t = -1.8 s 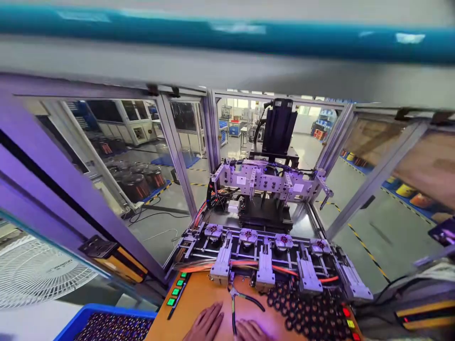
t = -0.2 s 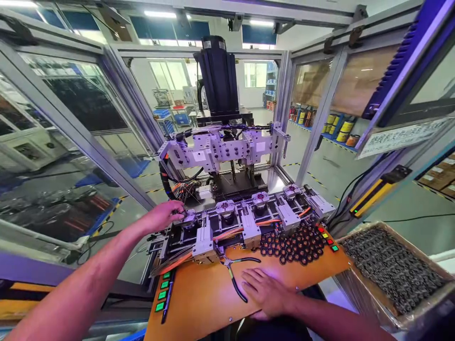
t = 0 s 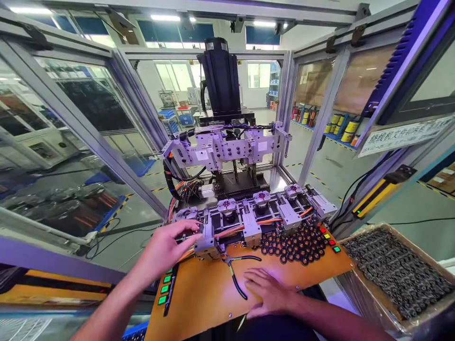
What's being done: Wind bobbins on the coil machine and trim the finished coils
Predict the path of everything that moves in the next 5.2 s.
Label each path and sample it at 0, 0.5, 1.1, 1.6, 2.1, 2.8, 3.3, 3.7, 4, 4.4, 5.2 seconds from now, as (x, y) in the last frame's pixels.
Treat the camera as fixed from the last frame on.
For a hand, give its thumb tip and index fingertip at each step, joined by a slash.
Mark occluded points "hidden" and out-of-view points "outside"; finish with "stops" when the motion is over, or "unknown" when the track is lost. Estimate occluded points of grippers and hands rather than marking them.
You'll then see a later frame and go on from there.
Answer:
copper-wound ring coil: (198, 228) (213, 289) (216, 314) (215, 311) (209, 319) (202, 331) (197, 322) (199, 320) (190, 312) (192, 309) (201, 319)
left hand: (201, 234)/(197, 233) (211, 305)/(207, 290) outside/(214, 340) (196, 329)/(191, 304) (199, 331)/(179, 287) (198, 339)/(148, 304) (196, 335)/(144, 303) (196, 333)/(155, 294) (190, 324)/(148, 291) (192, 318)/(150, 290) (200, 322)/(170, 279)
right hand: (245, 319)/(242, 285) (209, 302)/(206, 294) (221, 325)/(215, 328) (216, 315)/(215, 319) (211, 290)/(207, 270) (206, 244)/(211, 247) (206, 308)/(221, 306) outside/(199, 340) (215, 302)/(219, 300) (197, 322)/(208, 321) (202, 326)/(198, 326)

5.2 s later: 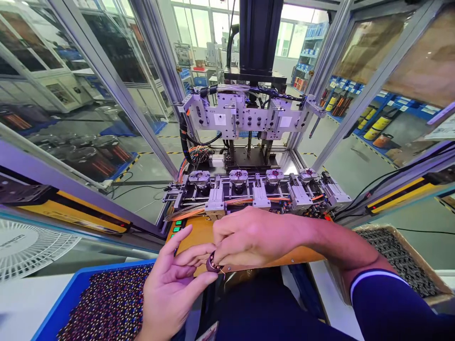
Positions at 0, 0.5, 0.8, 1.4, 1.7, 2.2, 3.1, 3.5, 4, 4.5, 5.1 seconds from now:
copper-wound ring coil: (214, 263) (218, 273) (218, 273) (215, 270) (214, 271) (215, 269) (217, 265) (217, 266) (217, 269) (213, 272) (214, 282)
left hand: (217, 264)/(187, 225) (220, 276)/(204, 229) (217, 273)/(205, 231) (214, 273)/(202, 237) (214, 273)/(201, 241) (214, 273)/(201, 240) (219, 266)/(206, 240) (218, 265)/(206, 239) (219, 270)/(209, 242) (217, 271)/(203, 239) (222, 284)/(206, 245)
right hand: (220, 268)/(214, 267) (228, 275)/(233, 278) (223, 280)/(229, 277) (221, 272)/(227, 271) (218, 274)/(229, 269) (215, 273)/(211, 267) (221, 273)/(216, 267) (219, 275)/(223, 271) (223, 277)/(220, 276) (220, 283)/(221, 275) (218, 290)/(228, 284)

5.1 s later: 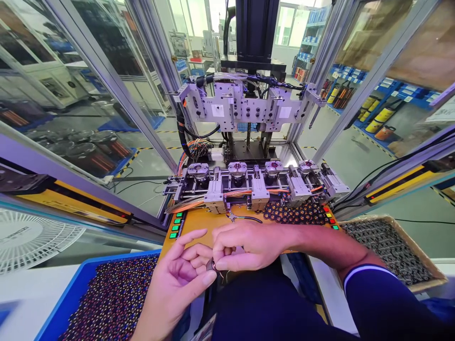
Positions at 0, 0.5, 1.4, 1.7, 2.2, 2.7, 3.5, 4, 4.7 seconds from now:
copper-wound ring coil: (213, 265) (216, 260) (213, 256) (209, 254) (207, 257) (207, 262) (209, 264) (211, 259) (215, 258)
left hand: (220, 267)/(205, 232) (215, 264)/(207, 232) (214, 260)/(202, 233) (211, 260)/(196, 233) (209, 264)/(190, 236) (212, 267)/(192, 240) (213, 273)/(195, 243) (216, 265)/(198, 237) (217, 268)/(201, 235)
right hand: (216, 272)/(226, 267) (220, 262)/(225, 261) (219, 261)/(224, 262) (222, 258)/(223, 253) (218, 266)/(219, 264) (218, 270)/(218, 269) (217, 273)/(220, 272) (219, 267)/(222, 269) (228, 268)/(222, 254)

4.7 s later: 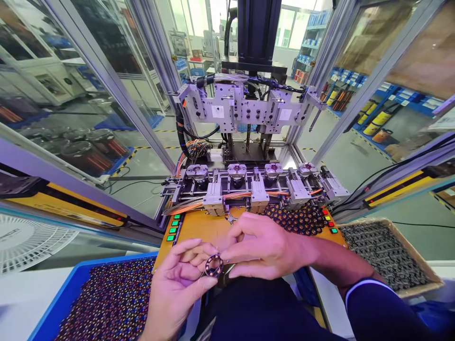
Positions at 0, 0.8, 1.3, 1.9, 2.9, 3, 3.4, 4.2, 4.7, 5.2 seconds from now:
copper-wound ring coil: (214, 266) (212, 269) (211, 271) (212, 274) (214, 285) (214, 286) (216, 290) (221, 275) (219, 274) (217, 270)
left hand: (216, 276)/(200, 242) (214, 279)/(197, 245) (214, 278)/(196, 246) (216, 282)/(199, 249) (219, 293)/(199, 258) (220, 293)/(200, 258) (220, 299)/(200, 262) (216, 285)/(212, 269) (215, 278)/(205, 252) (213, 277)/(204, 253)
right hand: (228, 277)/(222, 261) (225, 282)/(223, 279) (222, 283)/(223, 284) (218, 281)/(225, 287) (219, 298)/(227, 297) (218, 299)/(226, 298) (218, 313)/(232, 301) (215, 302)/(233, 266) (225, 284)/(223, 267) (224, 280)/(225, 271)

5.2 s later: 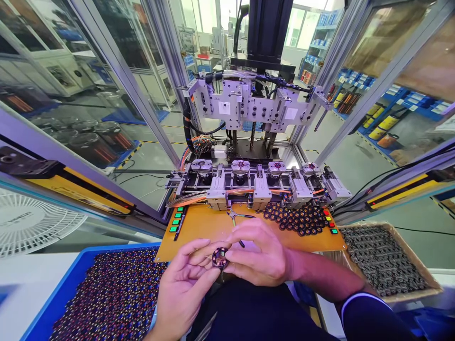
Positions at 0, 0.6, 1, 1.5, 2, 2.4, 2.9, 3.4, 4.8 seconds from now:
copper-wound ring coil: (220, 258) (222, 265) (220, 266) (221, 268) (219, 265) (220, 266) (217, 269) (219, 268) (214, 265)
left hand: (216, 264)/(207, 242) (225, 270)/(206, 243) (224, 269)/(206, 242) (224, 270)/(211, 241) (221, 273)/(210, 240) (221, 272)/(209, 236) (221, 273)/(209, 239) (221, 274)/(208, 240) (219, 275)/(220, 271)
right hand: (226, 267)/(228, 259) (227, 257)/(224, 259) (221, 269)/(218, 274) (225, 271)/(236, 273) (221, 270)/(231, 274) (224, 274)/(227, 274) (221, 274)/(225, 274) (227, 278)/(227, 276) (222, 275)/(222, 277)

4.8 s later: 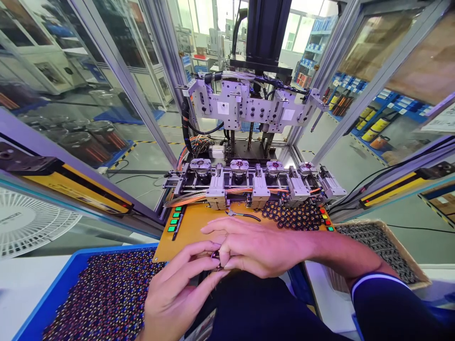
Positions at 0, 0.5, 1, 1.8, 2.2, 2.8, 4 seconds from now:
left hand: (222, 269)/(223, 264) (223, 265)/(215, 259) (215, 262)/(216, 248) (210, 266)/(200, 245) (208, 261)/(199, 240) (211, 261)/(213, 248) (216, 265)/(220, 257)
right hand: (225, 268)/(225, 270) (224, 262)/(223, 262) (227, 255)/(224, 258) (220, 256)/(220, 256) (222, 247)/(220, 254) (225, 249)/(222, 256) (230, 254)/(231, 259)

